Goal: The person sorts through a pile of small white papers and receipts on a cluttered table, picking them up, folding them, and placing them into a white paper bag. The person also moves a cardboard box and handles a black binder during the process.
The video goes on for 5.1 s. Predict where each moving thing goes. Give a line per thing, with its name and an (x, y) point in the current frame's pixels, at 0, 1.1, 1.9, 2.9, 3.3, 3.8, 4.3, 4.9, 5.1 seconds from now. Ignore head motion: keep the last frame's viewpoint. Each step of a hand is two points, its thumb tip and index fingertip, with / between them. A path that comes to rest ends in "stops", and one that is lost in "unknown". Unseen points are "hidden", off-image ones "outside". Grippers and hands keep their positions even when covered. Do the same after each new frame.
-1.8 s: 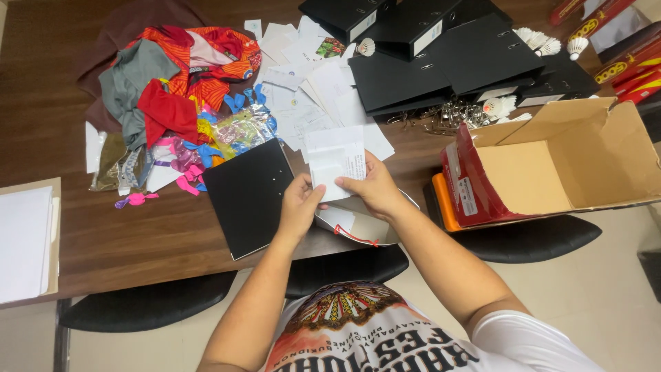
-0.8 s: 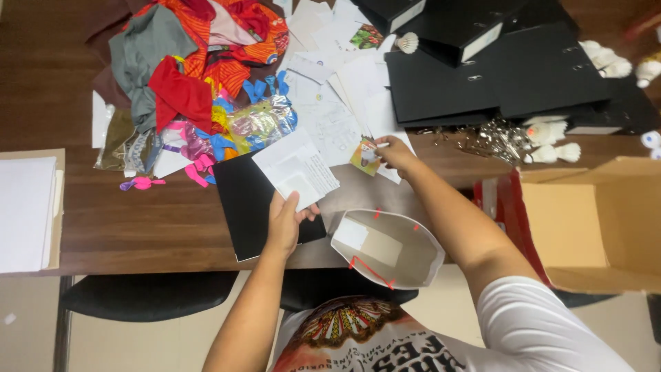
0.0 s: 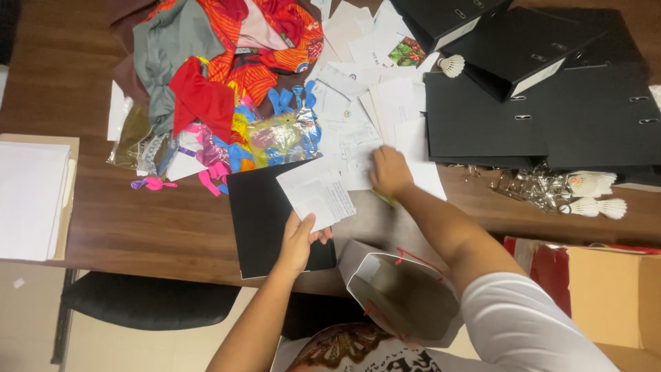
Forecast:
stack of white printed papers: (316, 193) (319, 194) (316, 187) (343, 197) (350, 202) (345, 205) (340, 218) stops
small card with a colorful side and a white side: (383, 195) (384, 179) (357, 179) (343, 237) (340, 247) (344, 247) (348, 244) (338, 247) (334, 247)
left hand: (311, 213)/(320, 206) (314, 213)/(323, 205) (310, 206)/(319, 199) (324, 228)/(344, 217) (336, 238)/(350, 226) (330, 235)/(347, 228) (322, 240)/(341, 234) stops
right hand: (374, 169)/(375, 156) (394, 177)/(411, 161) (363, 177)/(353, 171) (358, 236)/(361, 213) (350, 251)/(356, 227) (358, 247)/(359, 225) (372, 241)/(385, 217) (353, 246)/(354, 220) (353, 244)/(351, 222)

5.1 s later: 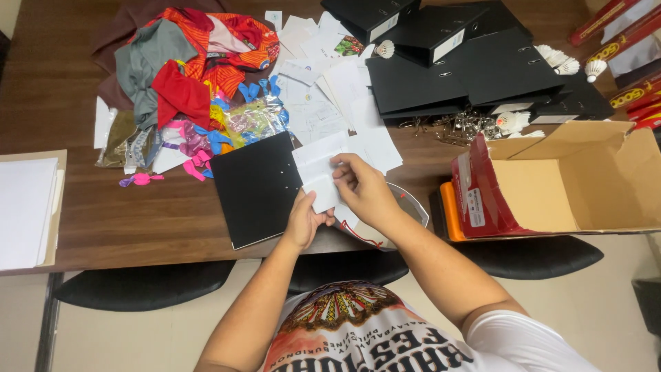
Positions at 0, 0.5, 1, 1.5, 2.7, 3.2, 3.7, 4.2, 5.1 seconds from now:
stack of white printed papers: (321, 168) (292, 169) (286, 162) (293, 165) (299, 163) (309, 166) (315, 167) (324, 167) (337, 206)
white paper bag with red handles: (378, 221) (378, 221) (378, 221) (378, 221) (378, 221) (378, 221) (378, 221) (378, 221) (352, 220)
small card with a colorful side and a white side: (322, 187) (292, 188) (287, 180) (295, 182) (301, 183) (307, 186) (311, 187) (320, 186) hidden
white paper slip: hidden (348, 146) (354, 153) (354, 160) (341, 155) (319, 163) (321, 164) (331, 165) hidden
left hand: (312, 190)/(323, 184) (289, 193)/(294, 180) (283, 184)/(288, 173) (291, 187)/(296, 176) (296, 189)/(304, 175) (303, 191)/(310, 176) (308, 192)/(311, 171) (315, 190)/(318, 171) (310, 198)/(309, 179)
right hand: (338, 181)/(333, 161) (366, 145)/(369, 130) (368, 165)/(363, 159) (366, 154)/(365, 140) (349, 167)/(352, 145) (328, 185)/(343, 142) (332, 190)/(338, 152) (333, 187)/(338, 167) (367, 211)/(359, 194)

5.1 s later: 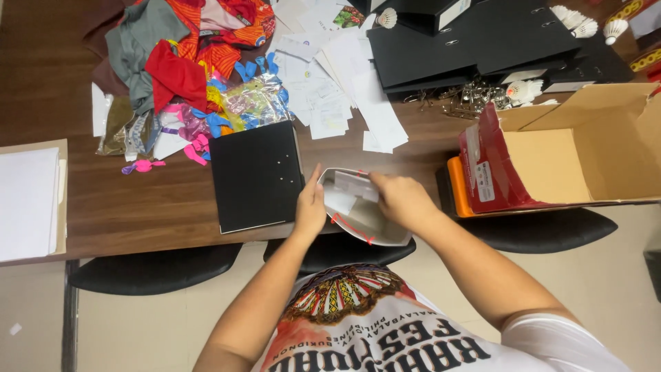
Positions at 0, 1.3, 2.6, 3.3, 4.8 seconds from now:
white paper bag with red handles: (366, 208) (379, 204) (386, 208) (368, 192) (367, 193)
left hand: (320, 185)/(319, 166) (329, 195)/(327, 175) (335, 197)/(334, 177) (325, 203)/(317, 184) (295, 145)/(299, 138)
right hand: (381, 197)/(372, 180) (360, 195)/(360, 191) (365, 195)/(362, 200) (358, 184)/(348, 172) (339, 136)/(334, 133)

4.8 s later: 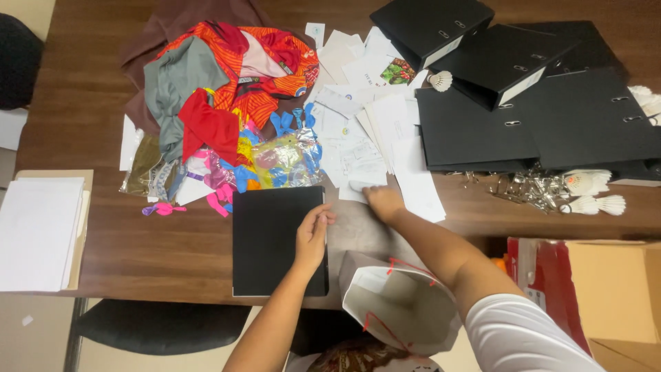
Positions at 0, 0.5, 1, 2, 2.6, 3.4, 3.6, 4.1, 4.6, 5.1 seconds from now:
small white receipt with yellow marks: (360, 187) (353, 195) (343, 245) (324, 222) (331, 219) hidden hidden hidden hidden hidden
folded white receipt: hidden (356, 158) (356, 158) (365, 182) (378, 188) (355, 237) (355, 237) (350, 234) (329, 218) (331, 219)
left hand: (325, 217)/(330, 207) (330, 217)/(330, 200) (335, 239)/(346, 229) (322, 225)/(323, 212) (326, 224)/(330, 208) (343, 242)/(351, 227) (348, 245)/(351, 225) (344, 239)/(348, 220) (321, 222)/(327, 211) (322, 221)/(328, 209)
right hand: (373, 197)/(368, 192) (376, 196)/(370, 184) (390, 248)/(381, 231) (371, 199)/(382, 182) (380, 205)/(375, 193) (373, 249)/(379, 233) (372, 251)/(377, 236) (367, 251)/(375, 238) (376, 194)/(382, 190) (361, 233)/(373, 245)

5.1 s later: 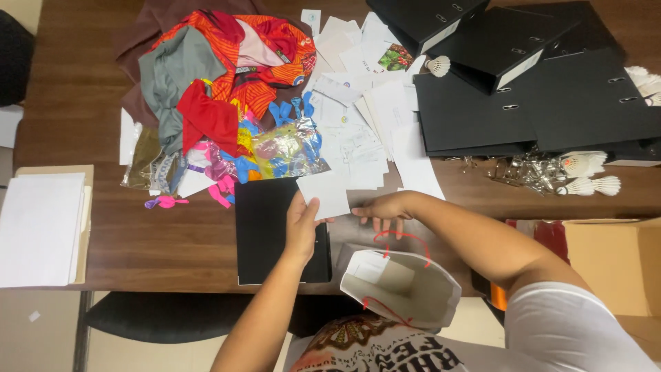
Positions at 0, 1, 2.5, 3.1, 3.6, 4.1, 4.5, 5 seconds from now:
folded white receipt: (323, 195) (314, 195) (344, 220) (337, 221) hidden hidden hidden hidden
small folded white paper: (365, 176) (354, 172) (394, 244) (372, 241) (341, 243) (313, 228) (309, 214) (308, 204)
left hand: (315, 198)/(321, 186) (308, 200)/(312, 188) (335, 230)/(339, 207) (338, 235)/(340, 210) (339, 230)/(340, 210) (315, 228)/(313, 208) (309, 221)/(308, 202) (305, 216)/(307, 200)
right hand: (354, 211)/(367, 223) (369, 185)/(370, 164) (378, 229)/(384, 215) (378, 228)/(373, 211) (350, 244)/(360, 210) (386, 178)/(395, 162) (376, 182)/(381, 167) (372, 180)/(377, 164)

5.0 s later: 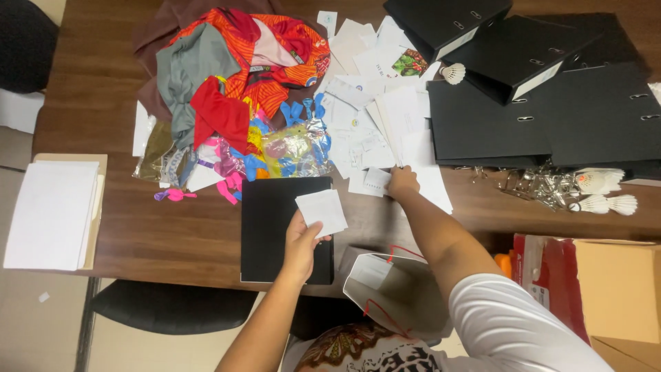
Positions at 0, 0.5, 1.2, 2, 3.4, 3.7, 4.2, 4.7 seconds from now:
small folded white paper: (322, 213) (324, 218) (341, 233) (339, 234) (336, 232) (335, 237) hidden hidden
white printed receipts: (374, 181) (388, 198) (376, 292) (380, 329) (372, 304) (371, 304) (399, 301) (365, 287)
left hand: (319, 222)/(321, 206) (320, 227)/(322, 209) (349, 250)/(354, 232) (333, 244)/(347, 232) (347, 255)/(349, 230) (346, 257)/(348, 233) (334, 254)/(328, 228) (352, 261)/(346, 230)
right hand: (387, 187)/(393, 171) (392, 203)/(391, 186) (414, 262)/(388, 255) (414, 259)/(405, 257) (411, 262)/(387, 259) (411, 260)/(384, 253) (436, 245)/(435, 241) (402, 242)/(383, 243)

